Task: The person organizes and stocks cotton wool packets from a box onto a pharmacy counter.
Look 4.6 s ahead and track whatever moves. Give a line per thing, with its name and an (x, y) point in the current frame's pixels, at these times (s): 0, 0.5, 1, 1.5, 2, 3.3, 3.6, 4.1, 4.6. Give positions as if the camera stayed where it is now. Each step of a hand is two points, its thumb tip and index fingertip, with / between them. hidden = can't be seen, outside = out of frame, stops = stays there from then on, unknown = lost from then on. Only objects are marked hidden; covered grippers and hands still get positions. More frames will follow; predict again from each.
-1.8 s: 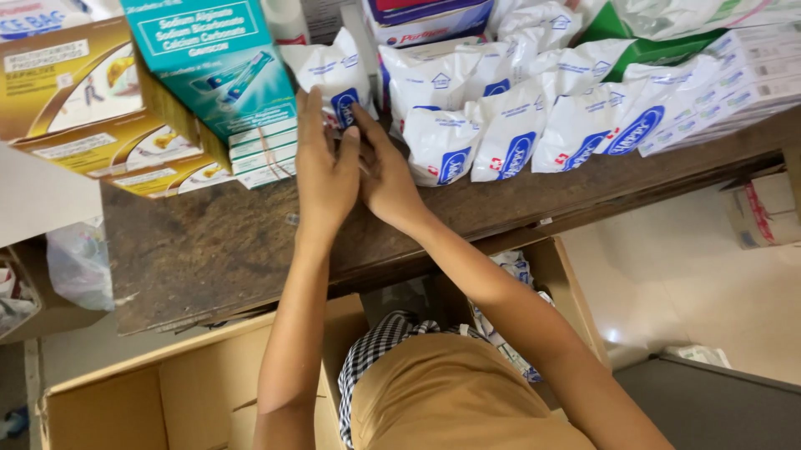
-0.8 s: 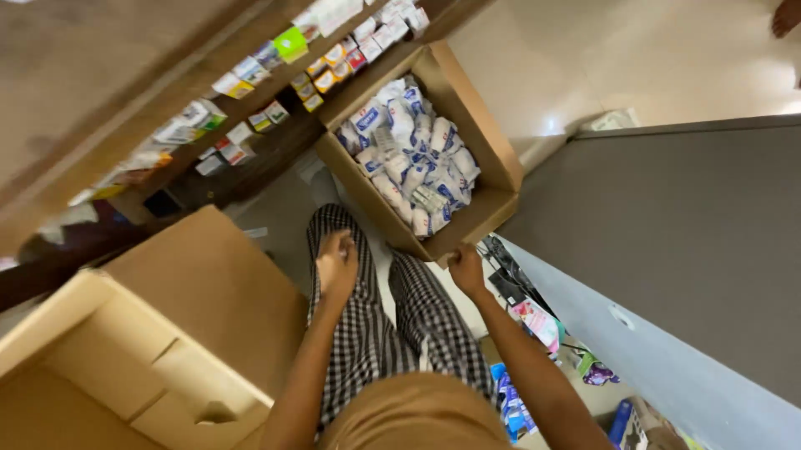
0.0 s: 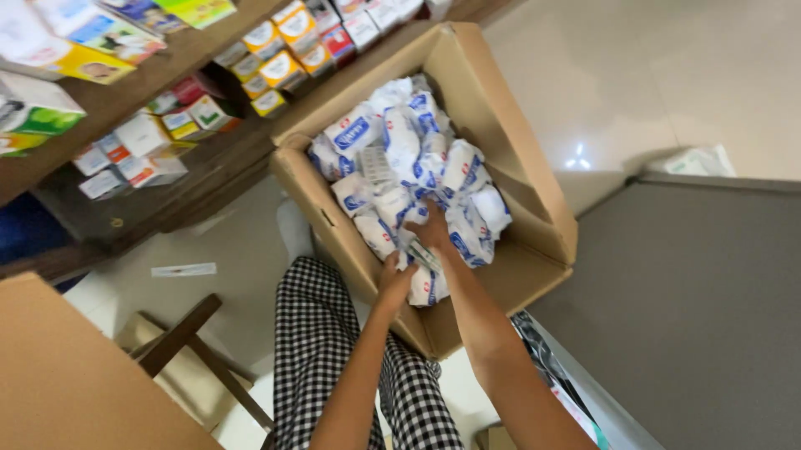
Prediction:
white Happy cotton wool packet: (425, 283) (421, 274) outside hidden hidden hidden hidden hidden hidden
left hand: (415, 263)/(397, 250) (407, 266)/(402, 257) (361, 395)/(349, 339) outside unknown
right hand: (407, 226)/(425, 201) (435, 272)/(436, 265) (442, 425)/(437, 398) outside unknown

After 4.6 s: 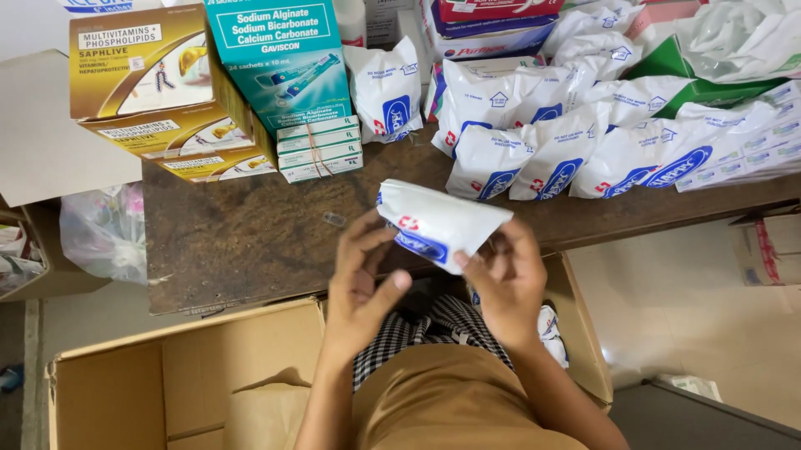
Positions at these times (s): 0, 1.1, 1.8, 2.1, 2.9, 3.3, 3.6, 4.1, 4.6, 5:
white Happy cotton wool packet: (438, 225) (406, 279) (425, 322) (417, 324) (393, 295) (418, 266) (401, 251) (383, 223) (386, 160) (394, 140)
left hand: (402, 273)/(378, 227) (403, 310)/(399, 278) (467, 380)/(464, 337) (467, 378)/(461, 338) (393, 335)/(379, 270) (374, 276)/(396, 258) (402, 286)/(377, 234) (368, 247)/(355, 222) (368, 172)/(358, 159) (374, 153)/(360, 143)
right hand: (463, 258)/(483, 218) (473, 230)/(470, 224) (357, 311)/(351, 313) (348, 324)/(342, 326) (441, 257)/(407, 227) (449, 275)/(443, 221) (415, 269)/(438, 216) (416, 246)/(433, 215) (395, 224)/(410, 173) (386, 213)/(408, 158)

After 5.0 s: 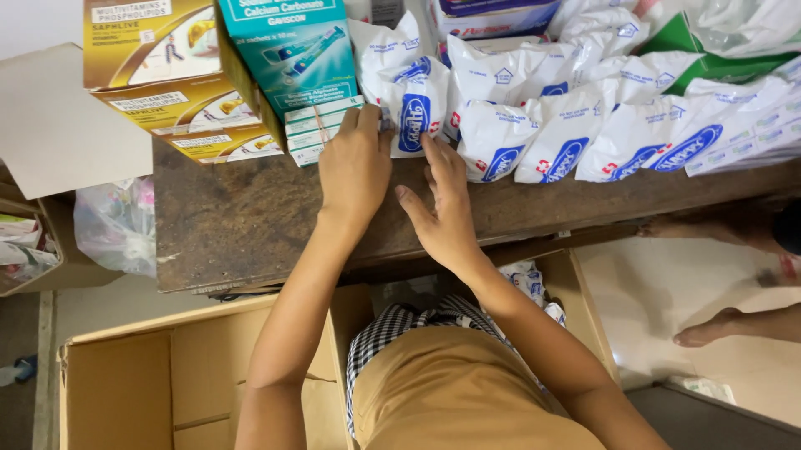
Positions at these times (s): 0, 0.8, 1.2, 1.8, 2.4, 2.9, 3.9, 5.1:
white Happy cotton wool packet: (414, 110) (405, 108) (408, 106) (406, 109) (382, 103) stops
white Happy cotton wool packet: hidden hidden hidden hidden hidden hidden (485, 337) (476, 311)
left hand: (389, 131)/(375, 121) (400, 121)/(376, 111) (403, 119)/(377, 102) (391, 117)/(374, 108) (399, 126)/(379, 104) (363, 272)/(355, 262) (452, 334)/(446, 328) (485, 327)/(460, 304)
right hand: (400, 192)/(423, 135) (399, 192)/(431, 131) (398, 191)/(434, 131) (393, 196)/(433, 131) (411, 207)/(449, 147) (491, 319)/(487, 305) (483, 314)/(490, 310) (494, 310)/(484, 312)

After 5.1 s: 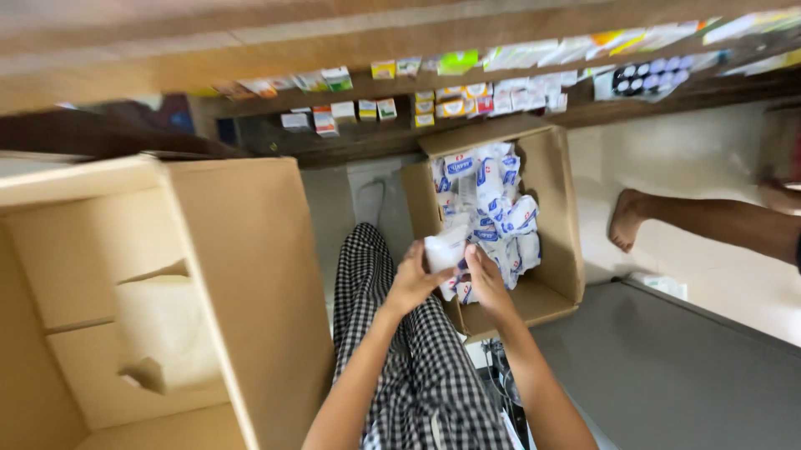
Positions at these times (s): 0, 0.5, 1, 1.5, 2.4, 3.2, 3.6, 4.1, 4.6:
white Happy cotton wool packet: (447, 247) (422, 255) (361, 145) (300, 84) (235, 125) (307, 169) (291, 132) (317, 98) (328, 105)
left hand: (453, 270)/(427, 239) (401, 283)/(385, 245) (285, 222)/(276, 150) (238, 201)/(207, 84) (23, 92)/outside (137, 225)/(142, 206) (99, 204)/(111, 189) (94, 116)/(137, 115) (120, 79)/(128, 59)
right hand: (468, 250)/(456, 249) (450, 255)/(453, 220) (487, 165)/(496, 41) (308, 145)/(319, 40) (263, 166)/(272, 74) (323, 151)/(370, 12) (338, 102)/outside (383, 54)/(383, 12) (395, 43)/(390, 15)

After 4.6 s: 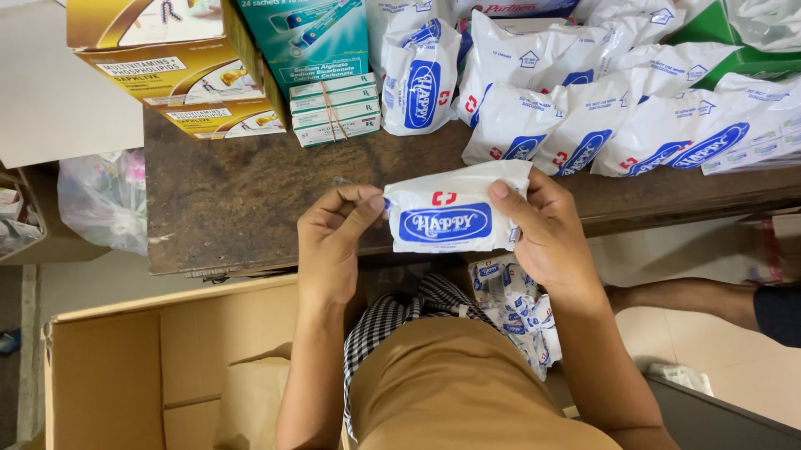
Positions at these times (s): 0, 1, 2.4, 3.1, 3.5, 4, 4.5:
white Happy cotton wool packet: (456, 209) (461, 199) (460, 275) (444, 303) (440, 302) (435, 289) (424, 250)
left hand: (375, 203)/(376, 194) (385, 220)/(368, 203) (452, 349)/(455, 282) (484, 358)/(476, 310) (485, 354)/(474, 306) (462, 341)/(442, 278) (392, 263)/(408, 233)
right hand: (502, 188)/(490, 173) (511, 179)/(505, 162) (430, 217)/(421, 194) (364, 308)/(351, 298) (357, 311)/(347, 300) (360, 276)/(352, 266) (465, 266)/(418, 181)

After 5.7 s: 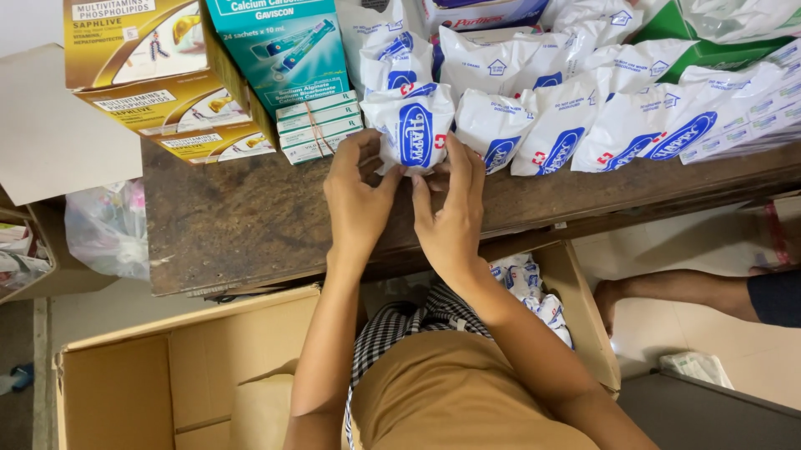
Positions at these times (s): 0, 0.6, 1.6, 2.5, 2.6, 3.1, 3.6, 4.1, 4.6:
white Happy cotton wool packet: (411, 127) (423, 124) (403, 119) hidden hidden hidden hidden (420, 100) (420, 100)
white Happy cotton wool packet: hidden hidden hidden (502, 301) (502, 301) (493, 293) (472, 303) (448, 295) (448, 251)
left hand: (399, 164)/(376, 134) (423, 150)/(393, 123) (398, 141)/(369, 118) (471, 313)/(464, 303) (473, 316)/(463, 305) (477, 329)/(464, 315) (496, 306)/(465, 298) (431, 291)/(439, 282) (380, 271)/(377, 270)
right hand: (420, 177)/(449, 136) (428, 184)/(449, 137) (464, 277)/(463, 263) (501, 318)/(507, 313) (498, 318)/(506, 313) (488, 316)/(494, 316) (480, 323)/(485, 302) (481, 302)/(470, 267) (510, 256)/(517, 254)

